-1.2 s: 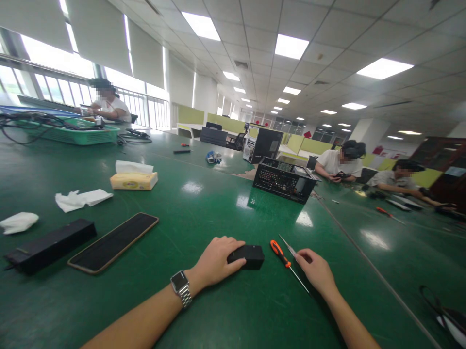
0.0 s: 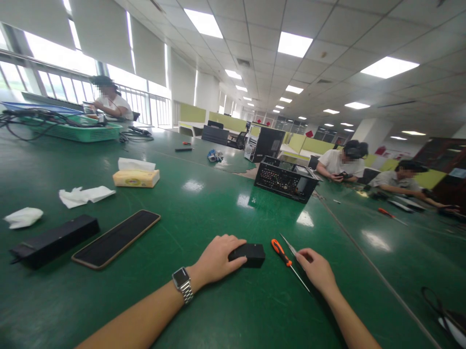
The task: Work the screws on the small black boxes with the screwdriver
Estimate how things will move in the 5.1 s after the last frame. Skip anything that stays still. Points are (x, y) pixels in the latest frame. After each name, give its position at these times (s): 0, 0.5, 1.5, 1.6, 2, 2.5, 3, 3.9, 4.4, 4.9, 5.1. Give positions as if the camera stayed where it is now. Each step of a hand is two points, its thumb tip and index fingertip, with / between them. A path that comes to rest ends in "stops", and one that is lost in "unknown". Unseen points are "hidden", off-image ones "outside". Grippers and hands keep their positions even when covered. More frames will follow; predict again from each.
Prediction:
small black box: (244, 255) (244, 256) (244, 255) (244, 255) (245, 260) (251, 270) stops
orange and black screwdriver: (287, 260) (287, 260) (287, 260) (287, 260) (285, 258) (285, 231) (284, 233) stops
left hand: (246, 260)/(248, 244) (245, 260)/(248, 244) (246, 259)/(248, 244) (245, 260)/(248, 244) (244, 266)/(246, 252) (248, 278)/(255, 261) stops
right hand: (298, 254)/(297, 257) (298, 254)/(297, 257) (299, 252)/(298, 255) (297, 250)/(298, 251) (283, 258)/(283, 258) (283, 229)/(284, 222) (284, 233)/(284, 224) (280, 237)/(282, 228) (276, 235)/(283, 233) (274, 234)/(284, 235) (273, 234)/(283, 235)

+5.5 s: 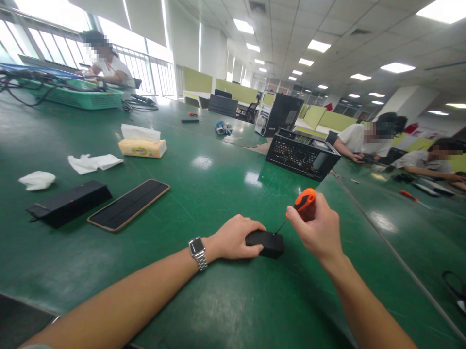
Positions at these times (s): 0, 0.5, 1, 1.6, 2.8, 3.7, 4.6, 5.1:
small black box: (263, 242) (263, 243) (263, 243) (262, 243) (268, 245) (274, 244) stops
orange and black screwdriver: (299, 208) (298, 210) (298, 210) (300, 209) (291, 216) (278, 228) hidden hidden
left hand: (261, 250)/(267, 236) (261, 250)/(268, 235) (261, 250)/(268, 235) (261, 249)/(267, 235) (270, 245)/(271, 247) (268, 242)/(265, 246) (277, 224)/(283, 223) (286, 221)/(287, 214)
right hand: (289, 208)/(300, 209) (289, 209)/(299, 211) (289, 210)/(300, 211) (289, 208)/(299, 213) (282, 219)/(285, 212) (249, 199)/(259, 196) (236, 199)/(248, 191) (246, 195)/(255, 188)

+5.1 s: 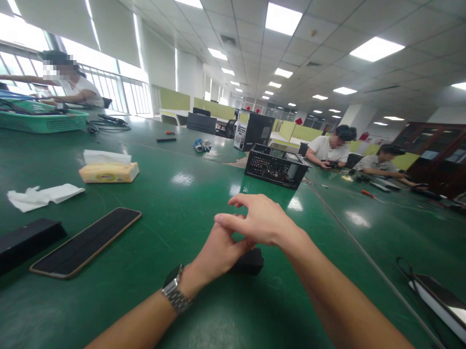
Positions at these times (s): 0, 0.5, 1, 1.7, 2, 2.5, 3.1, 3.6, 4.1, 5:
small black box: (246, 263) (246, 263) (246, 263) (246, 263) (246, 263) (246, 263) (246, 263) (246, 263) (237, 260) (231, 248)
orange and black screwdriver: hidden hidden hidden hidden hidden (241, 218) (243, 220) (246, 227) (275, 242) (272, 250)
metal tweezers: hidden hidden hidden hidden hidden hidden hidden hidden (283, 238) (293, 224)
left hand: (257, 237)/(259, 230) (252, 243)/(254, 226) (252, 241)/(254, 230) (254, 240)/(255, 228) (253, 239)/(254, 234) (253, 241)/(256, 238) (251, 241)/(249, 238) (254, 245)/(253, 245) (240, 286)/(244, 240) (234, 250)/(231, 240)
right hand: (215, 218)/(228, 208) (205, 222)/(218, 214) (212, 216)/(221, 212) (218, 216)/(225, 213) (221, 213)/(227, 214) (232, 209)/(234, 222) (230, 212)/(230, 224) (229, 218)/(228, 216) (284, 224)/(287, 240) (296, 235)/(295, 238)

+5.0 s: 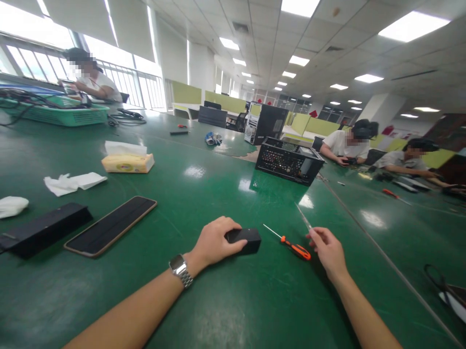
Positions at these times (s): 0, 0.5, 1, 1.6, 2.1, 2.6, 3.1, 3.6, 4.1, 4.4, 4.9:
small black box: (242, 240) (249, 246) (246, 253) (248, 256) (248, 255) (250, 259) (249, 255) (252, 248) (256, 248) (255, 245) (252, 246)
metal tweezers: (306, 221) (292, 243) (289, 250) (291, 250) (281, 249) (282, 254) (283, 251) (280, 249) (277, 247) (275, 245) hidden
left hand: (245, 243)/(242, 233) (249, 250)/(249, 238) (248, 258)/(250, 244) (249, 261)/(252, 246) (250, 260)/(251, 245) (250, 267)/(254, 248) (252, 262)/(253, 245) (257, 258)/(255, 237) (260, 260)/(258, 237) (260, 258)/(258, 237) (253, 254)/(252, 237)
right hand: (308, 231)/(307, 234) (306, 239)/(306, 244) (303, 246)/(302, 250) (297, 243)/(294, 234) (289, 241)/(289, 244) (287, 243)/(294, 258) (287, 244)/(296, 258) (285, 241)/(292, 256) (280, 233)/(284, 252) (278, 234)/(274, 246) (270, 241)/(266, 240)

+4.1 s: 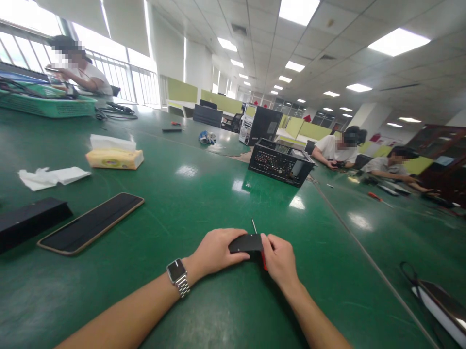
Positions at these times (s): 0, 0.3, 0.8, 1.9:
left hand: (248, 258)/(247, 235) (248, 256)/(247, 236) (241, 252)/(241, 236) (244, 251)/(242, 234)
right hand: (269, 232)/(272, 251) (267, 232)/(263, 244) (258, 239)/(255, 239) (260, 236)/(254, 241)

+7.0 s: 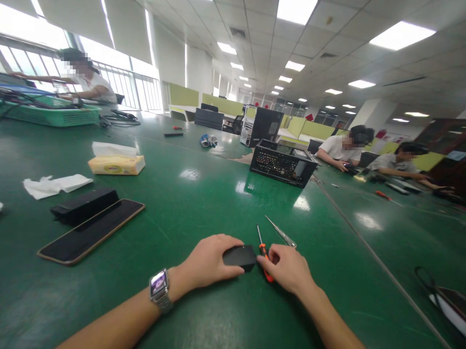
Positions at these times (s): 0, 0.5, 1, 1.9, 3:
orange and black screwdriver: (264, 255) (275, 239) (273, 251) (281, 259) (284, 253)
left hand: (241, 271)/(246, 245) (238, 272)/(241, 251) stops
right hand: (264, 253)/(274, 262) (285, 238)/(282, 243) (280, 240)/(283, 253) (291, 247)/(296, 261) (294, 243)/(300, 258)

